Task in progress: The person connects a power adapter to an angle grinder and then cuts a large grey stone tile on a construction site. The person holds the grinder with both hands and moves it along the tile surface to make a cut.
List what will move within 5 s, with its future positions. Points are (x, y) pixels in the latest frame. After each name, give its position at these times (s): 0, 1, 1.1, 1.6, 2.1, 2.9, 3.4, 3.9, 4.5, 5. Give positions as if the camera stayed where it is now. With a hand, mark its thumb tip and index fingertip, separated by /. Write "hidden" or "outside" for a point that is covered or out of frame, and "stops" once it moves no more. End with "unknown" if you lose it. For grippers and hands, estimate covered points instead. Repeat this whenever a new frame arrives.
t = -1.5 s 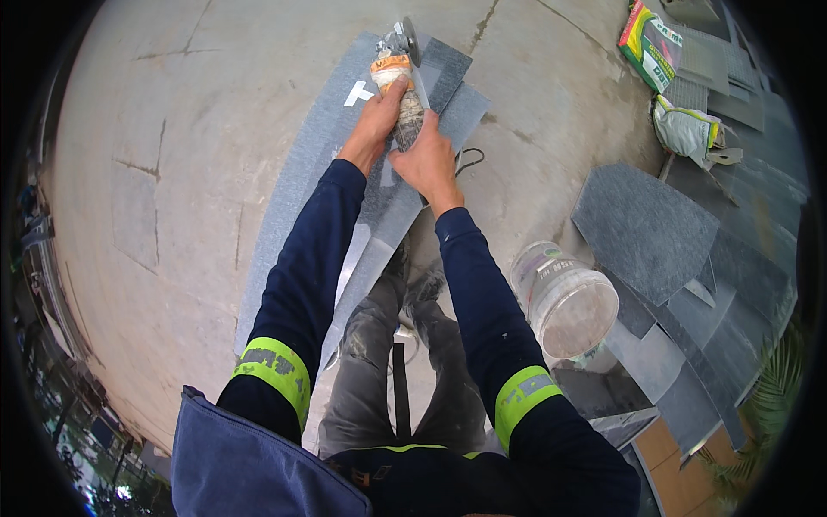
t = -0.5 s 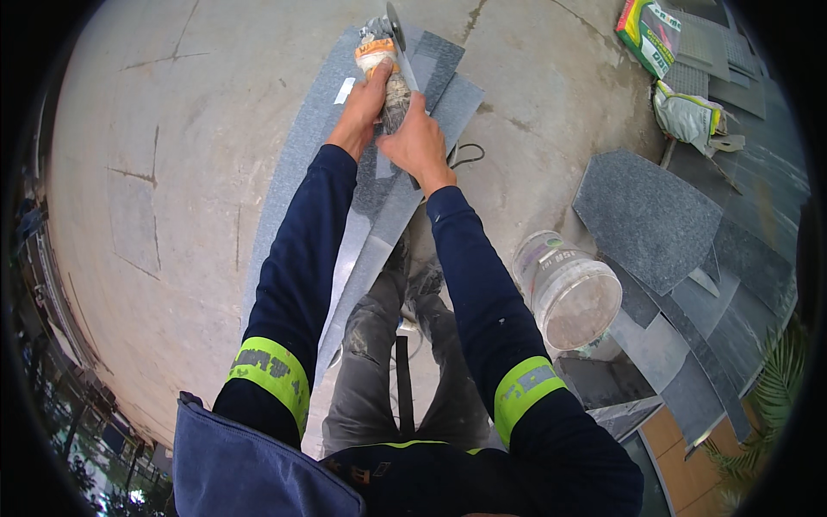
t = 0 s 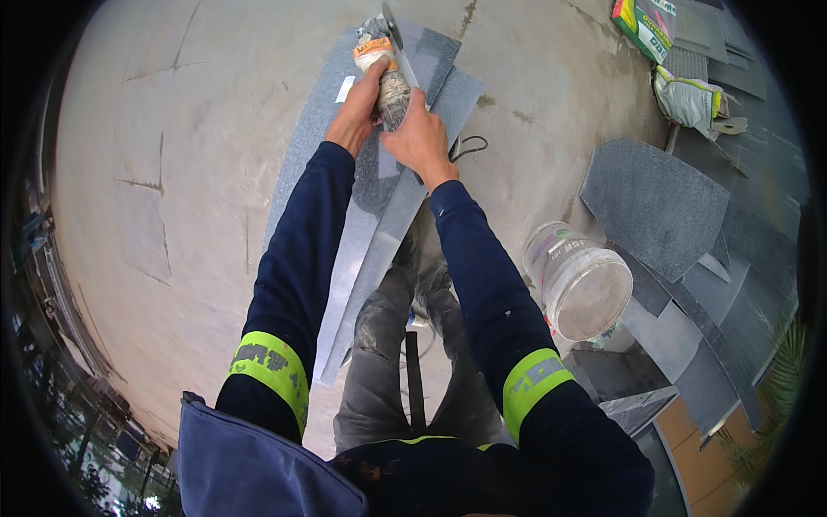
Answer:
orange and white angle grinder: (382, 67) (385, 75) (383, 70) (389, 78) (381, 63) (387, 75) (384, 71) (385, 72) (384, 71) (389, 84)
left hand: (385, 59)/(398, 73) (387, 65)/(396, 82) (386, 60)/(395, 78) (393, 71)/(403, 91) (384, 54)/(393, 73) (392, 68)/(401, 85) (390, 62)/(395, 82) (390, 63)/(398, 80) (388, 62)/(394, 81) (393, 73)/(401, 92)
right hand: (388, 133)/(415, 99) (389, 143)/(421, 103) (387, 137)/(418, 99) (395, 151)/(423, 114) (386, 126)/(412, 96) (394, 145)/(421, 111) (392, 138)/(418, 106) (392, 140)/(418, 106) (391, 139)/(418, 105) (395, 154)/(423, 117)

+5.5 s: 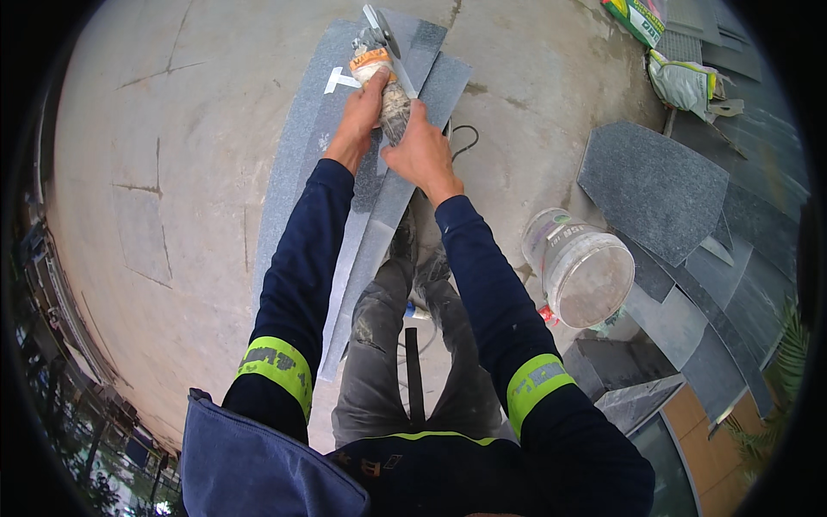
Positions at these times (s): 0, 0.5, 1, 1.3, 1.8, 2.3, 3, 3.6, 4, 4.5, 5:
orange and white angle grinder: (380, 76) (368, 57) (380, 78) (382, 83) (373, 66) (381, 80) (379, 76) (384, 88) (372, 66) (379, 75) (379, 76)
left hand: (383, 69)/(393, 88) (373, 49)/(383, 66) (384, 71)/(397, 86) (387, 76)/(399, 92) (377, 57)/(389, 73) (386, 70)/(398, 89) (384, 67)/(393, 86) (389, 79)/(400, 93) (376, 54)/(387, 71) (382, 67)/(396, 81) (383, 67)/(395, 79)
right hand: (392, 149)/(419, 109) (379, 121)/(406, 87) (390, 150)/(418, 108) (391, 157)/(420, 116) (383, 133)/(410, 98) (390, 152)/(420, 114) (387, 144)/(415, 107) (394, 159)/(423, 117) (382, 130)/(407, 97) (389, 145)/(416, 108) (388, 144)/(415, 107)

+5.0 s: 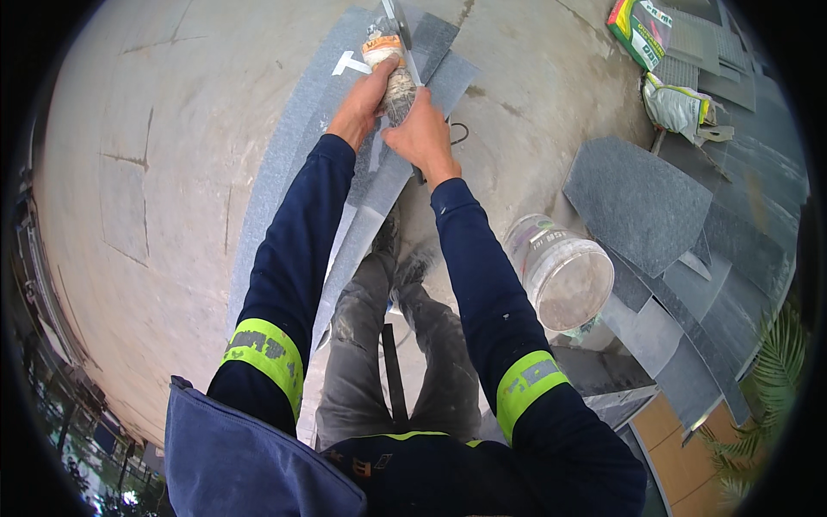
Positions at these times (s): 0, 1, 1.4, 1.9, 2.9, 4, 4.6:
orange and white angle grinder: (389, 65) (386, 65) (385, 60) (393, 80) (394, 87) (387, 60) (390, 67)
left hand: (395, 56)/(403, 70) (390, 58)/(398, 74) (393, 52)/(401, 67) (399, 74)/(407, 89) (400, 80)/(405, 90) (394, 52)/(399, 68) (398, 60)/(401, 76)
right hand: (390, 131)/(420, 99) (387, 132)/(418, 101) (388, 125)/(416, 93) (397, 151)/(426, 118) (398, 158)/(427, 122) (389, 127)/(418, 95) (392, 135)/(419, 103)

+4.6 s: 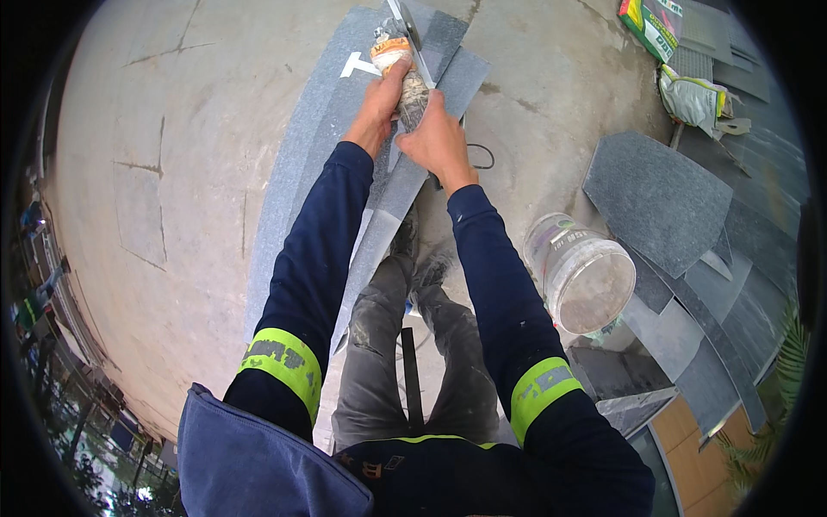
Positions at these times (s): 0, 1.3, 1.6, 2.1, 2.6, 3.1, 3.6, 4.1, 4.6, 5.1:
orange and white angle grinder: (399, 66) (406, 87) (408, 95) (403, 81) (402, 78) (409, 99) (412, 104) (403, 81) (408, 95) (404, 80)
left hand: (407, 59)/(411, 75) (411, 80)/(421, 96) (413, 86)/(423, 101) (404, 72)/(415, 89) (403, 68)/(413, 84) (411, 90)/(419, 107) (415, 97)/(422, 113) (407, 75)/(416, 89) (415, 89)/(423, 108) (410, 72)/(417, 91)
right hand: (405, 136)/(431, 102) (411, 159)/(442, 120) (414, 169)/(448, 128) (409, 152)/(439, 112) (409, 149)/(437, 112) (418, 174)/(445, 136) (419, 181)/(450, 138) (410, 153)/(438, 117) (415, 170)/(444, 132) (410, 151)/(437, 116)

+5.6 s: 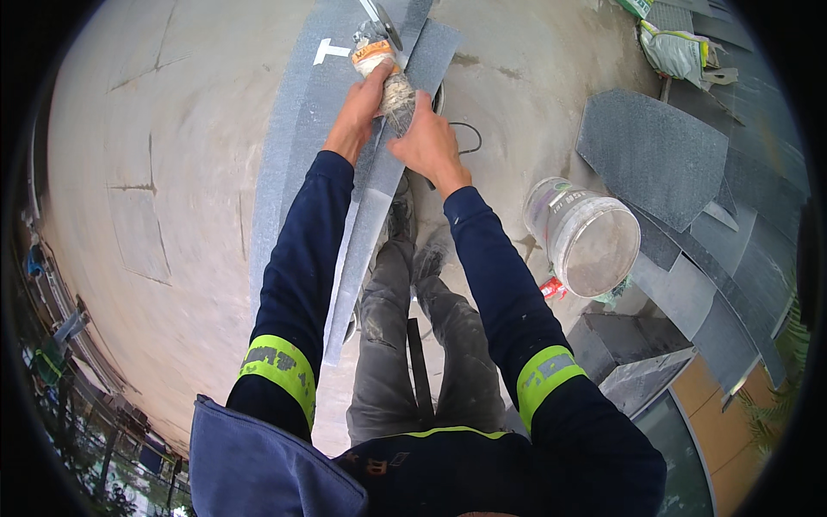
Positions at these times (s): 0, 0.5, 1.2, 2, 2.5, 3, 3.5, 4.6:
orange and white angle grinder: (381, 70) (390, 83) (394, 92) (398, 102) (386, 77) (374, 54) (375, 53) (390, 79)
left hand: (388, 60)/(396, 78) (394, 75)/(398, 92) (397, 84)/(404, 98) (402, 95)/(411, 108) (391, 68)/(401, 86) (381, 45)/(391, 61) (385, 48)/(391, 58) (400, 75)/(402, 87)
right hand: (396, 141)/(424, 98) (403, 157)/(431, 113) (409, 165)/(435, 120) unknown

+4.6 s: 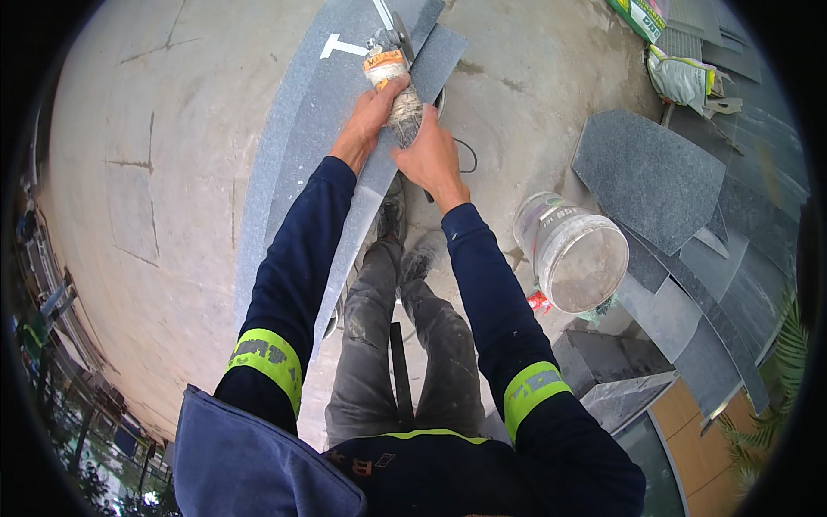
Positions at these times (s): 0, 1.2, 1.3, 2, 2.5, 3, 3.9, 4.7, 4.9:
orange and white angle grinder: (393, 80) (395, 88) (395, 91) (390, 76) (387, 67) (398, 95) (388, 71) (400, 100) (402, 105)
left hand: (403, 77)/(404, 89) (407, 84)/(411, 94) (409, 87)/(412, 96) (413, 78)/(407, 84) (409, 68)/(405, 72) (421, 100)/(415, 102) (411, 72)/(406, 76) (424, 106)/(419, 105) (425, 113)/(419, 113)
right hand: (397, 149)/(426, 114) (402, 158)/(429, 119) (402, 160)/(430, 121) (397, 144)/(425, 107) (391, 132)/(418, 97) (403, 163)/(431, 124) (394, 136)/(421, 100) (404, 166)/(431, 126) (405, 170)/(433, 131)

